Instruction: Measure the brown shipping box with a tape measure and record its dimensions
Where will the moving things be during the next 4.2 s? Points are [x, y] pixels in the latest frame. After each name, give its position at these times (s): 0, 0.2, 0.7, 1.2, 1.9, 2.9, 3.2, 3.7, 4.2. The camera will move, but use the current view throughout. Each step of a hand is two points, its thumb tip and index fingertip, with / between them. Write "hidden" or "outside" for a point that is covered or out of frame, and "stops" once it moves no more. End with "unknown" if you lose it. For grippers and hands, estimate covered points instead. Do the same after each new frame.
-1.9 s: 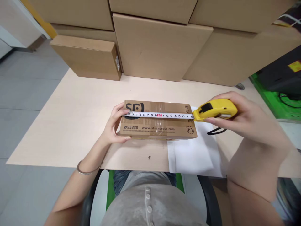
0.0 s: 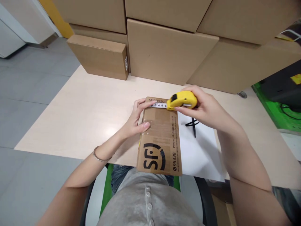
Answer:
yellow tape measure: [183, 100] [196, 105] [194, 104] [182, 105] [163, 116] stops
black pen: [194, 127] [194, 127] [194, 127] [194, 127] [194, 127] [203, 132] [201, 131] [201, 130] [199, 133]
left hand: [148, 129]/[154, 102] [148, 129]/[155, 105] [148, 128]/[154, 105] [144, 127]/[142, 92] [144, 127]/[148, 96] [142, 126]/[147, 98] [137, 115]/[145, 98] [136, 102]/[142, 108] [143, 108]/[144, 111]
right hand: [174, 109]/[176, 98] [186, 114]/[190, 102] [185, 113]/[188, 102] [174, 112]/[176, 94] [191, 116]/[199, 125] [174, 131]/[182, 134] [175, 132]/[182, 135] stops

